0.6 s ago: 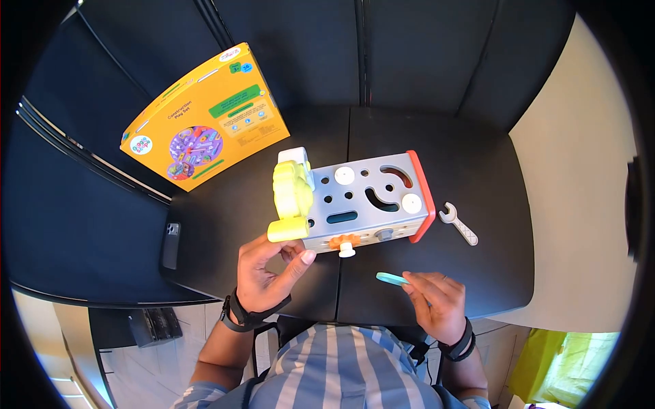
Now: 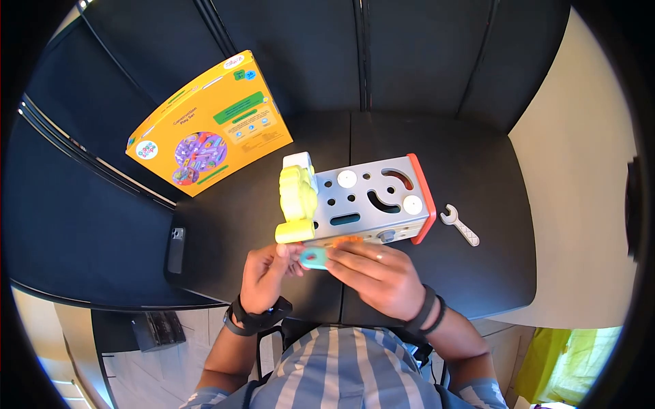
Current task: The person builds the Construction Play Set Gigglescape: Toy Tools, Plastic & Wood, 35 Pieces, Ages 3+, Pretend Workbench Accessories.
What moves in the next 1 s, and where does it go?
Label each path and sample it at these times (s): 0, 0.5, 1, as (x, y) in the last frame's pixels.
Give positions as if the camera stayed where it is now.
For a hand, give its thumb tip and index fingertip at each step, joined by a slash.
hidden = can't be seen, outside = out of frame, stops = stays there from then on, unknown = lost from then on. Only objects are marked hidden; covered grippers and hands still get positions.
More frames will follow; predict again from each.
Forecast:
teal flat toy plank with holes: (319, 259) (295, 224) (308, 241)
left hand: (292, 245)/(303, 250) (286, 213)/(287, 229) (284, 235)/(291, 241)
right hand: (348, 274)/(336, 259) (299, 275)/(309, 257) (349, 289)/(377, 296)

